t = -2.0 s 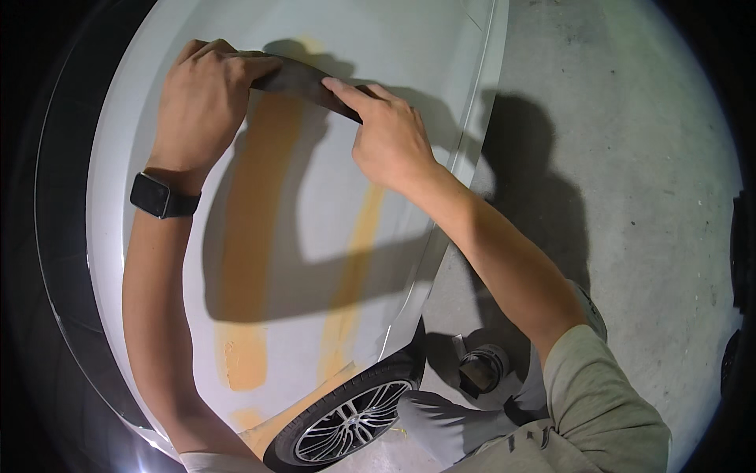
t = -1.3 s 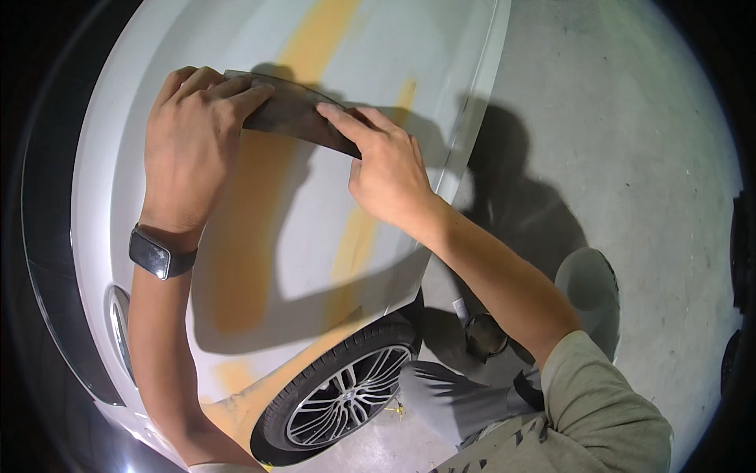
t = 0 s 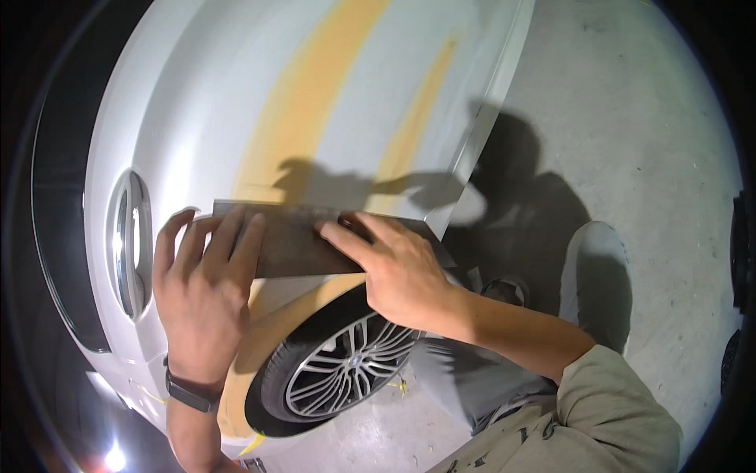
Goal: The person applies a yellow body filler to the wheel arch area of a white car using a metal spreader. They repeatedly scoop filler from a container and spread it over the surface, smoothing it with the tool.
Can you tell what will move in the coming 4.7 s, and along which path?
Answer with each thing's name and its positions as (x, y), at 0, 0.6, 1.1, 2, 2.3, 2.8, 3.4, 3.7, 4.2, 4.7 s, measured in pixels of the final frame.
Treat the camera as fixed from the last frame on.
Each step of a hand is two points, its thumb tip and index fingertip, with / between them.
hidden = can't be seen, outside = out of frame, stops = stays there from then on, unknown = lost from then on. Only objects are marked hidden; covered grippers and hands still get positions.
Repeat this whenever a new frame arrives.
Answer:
long metal spreader blade: (301, 241) outside outside (378, 5) (358, 33) (303, 127) (261, 262) (263, 290) (397, 0) outside
left hand: (234, 251)/(249, 209) outside outside outside (314, 4)/outside (246, 117)/(268, 82) (203, 274)/(218, 234) (208, 301)/(218, 274) outside outside
right hand: (373, 259)/(329, 220) (457, 8)/outside (450, 3)/outside (416, 56)/(391, 12) (399, 88)/(374, 39) (364, 175)/(332, 119) (316, 289)/(275, 250) (330, 305)/(282, 269) (452, 55)/(421, 10) outside

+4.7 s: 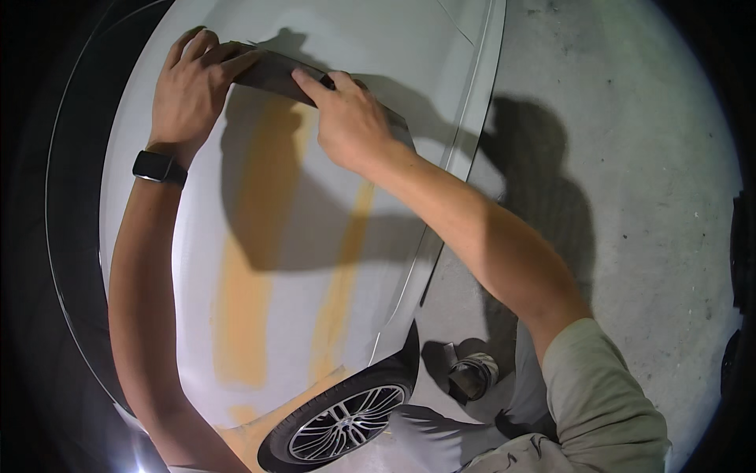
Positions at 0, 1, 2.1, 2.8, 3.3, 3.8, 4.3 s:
long metal spreader blade: (280, 76) (308, 77) (280, 165) (251, 289) (247, 360) (251, 402) (275, 292)
left hand: (226, 67)/(252, 45) (264, 62)/(285, 52) (222, 154)/(243, 137) (199, 294)/(216, 270) (210, 375)/(214, 352) (225, 413)/(223, 394) (225, 298)/(238, 281)
right hand: (337, 118)/(299, 76) (358, 114)/(328, 76) (333, 199)/(302, 154) (308, 307)/(273, 272) (295, 365)/(260, 343) (292, 404)/(255, 391) (350, 315)/(310, 278)

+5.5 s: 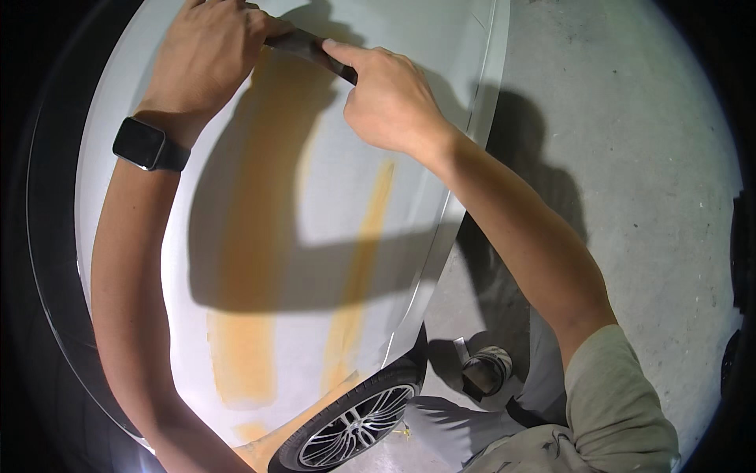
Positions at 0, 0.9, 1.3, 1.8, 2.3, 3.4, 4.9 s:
long metal spreader blade: (304, 48) (260, 205) (242, 300) (247, 368) (255, 409) (308, 115) (304, 110)
left hand: (263, 33)/(281, 29) (193, 214)/(215, 176) (188, 326)/(191, 288) (210, 390)/(206, 365) (218, 423)/(223, 405) (228, 100)/(259, 77) (230, 114)/(243, 94)
right hand: (374, 97)/(334, 52) (328, 234)/(285, 180) (312, 302)/(261, 265) (303, 361)/(258, 345) (297, 403)/(258, 400) (394, 165)/(344, 104) (392, 164)/(338, 99)

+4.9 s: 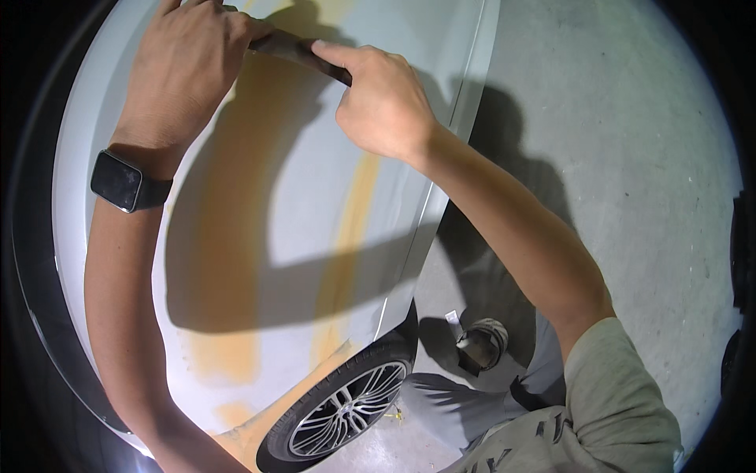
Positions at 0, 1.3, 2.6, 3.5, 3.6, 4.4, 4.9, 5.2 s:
long metal spreader blade: (295, 51) (237, 373) (436, 403) (432, 400) (437, 402) (448, 369) (463, 333) (466, 348)
small pale filler spreader: (476, 351) (476, 351) (476, 351) (476, 351) (476, 351) (462, 317) (469, 52) outside
left hand: (243, 42)/(252, 37) (189, 384)/(200, 360) (415, 415)/(415, 403) (421, 436)/(430, 429) (423, 434)/(431, 425) (436, 403)/(443, 398) (455, 375)/(457, 380) (458, 388)/(467, 388)
right hand: (364, 97)/(321, 52) (294, 367)/(244, 356) (451, 409)/(424, 397) (500, 344)/(481, 328) (503, 346)/(480, 329) (472, 326)/(462, 318) (481, 57)/(453, 45) outside

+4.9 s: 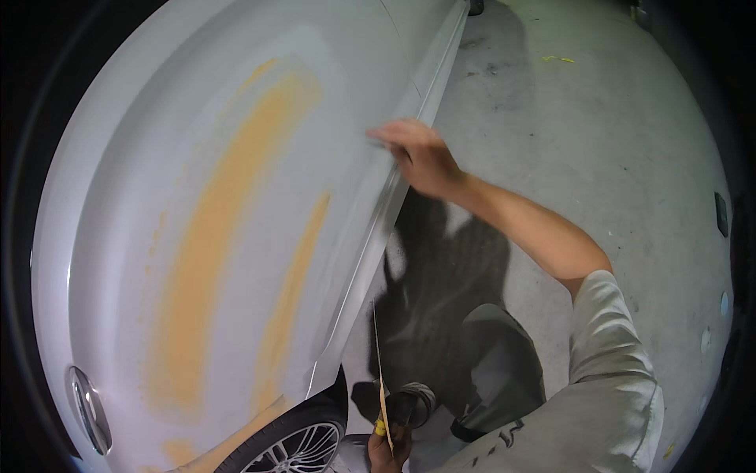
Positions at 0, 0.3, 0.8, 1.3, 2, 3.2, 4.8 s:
long metal spreader blade: (382, 384) (385, 397) (398, 348) (394, 350) (402, 357) (397, 432) (386, 370)
small pale filler spreader: (384, 142) (325, 69) (362, 147) (395, 170) (254, 76) (144, 409) (430, 449)
left hand: (378, 423)/(381, 427) (382, 433)/(390, 433) (391, 399)/(403, 380) (396, 399)/(407, 376) (404, 405)/(412, 393) (381, 454)/(390, 437) (355, 390)/(362, 361)
right hand: (394, 145)/(373, 135) (353, 69)/(319, 67) (384, 158)/(365, 152) (406, 194)/(384, 179) (273, 94)/(260, 80) (164, 410)/(145, 396) (436, 440)/(435, 415)

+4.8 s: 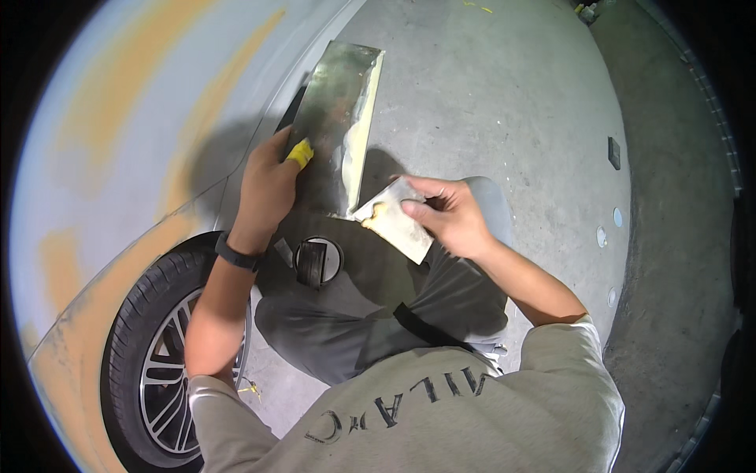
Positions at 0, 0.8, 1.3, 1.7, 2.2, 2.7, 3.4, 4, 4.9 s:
long metal spreader blade: (337, 130) (323, 159) (339, 145) (356, 191) (335, 185) (333, 197) (275, 289) (243, 281) (243, 270)
small pale filler spreader: (396, 220) (340, 175) (366, 231) (417, 204) (397, 236) (388, 180) (381, 254) (360, 269) (359, 276)
left hand: (301, 155)/(306, 132) (309, 194)/(326, 181) (330, 220)/(337, 186) (340, 244)/(347, 227) (326, 243)/(331, 220) (304, 243)/(308, 219) (241, 305)/(261, 284) (234, 294)/(247, 276) (263, 296)/(262, 304)
right hand: (400, 205)/(391, 180) (360, 168)/(356, 122) (396, 264)/(369, 261) (436, 237)/(411, 228) (396, 204)/(382, 172) (395, 178)/(393, 148) (377, 241)/(357, 219) (358, 257)/(333, 240) (358, 264)/(335, 249)

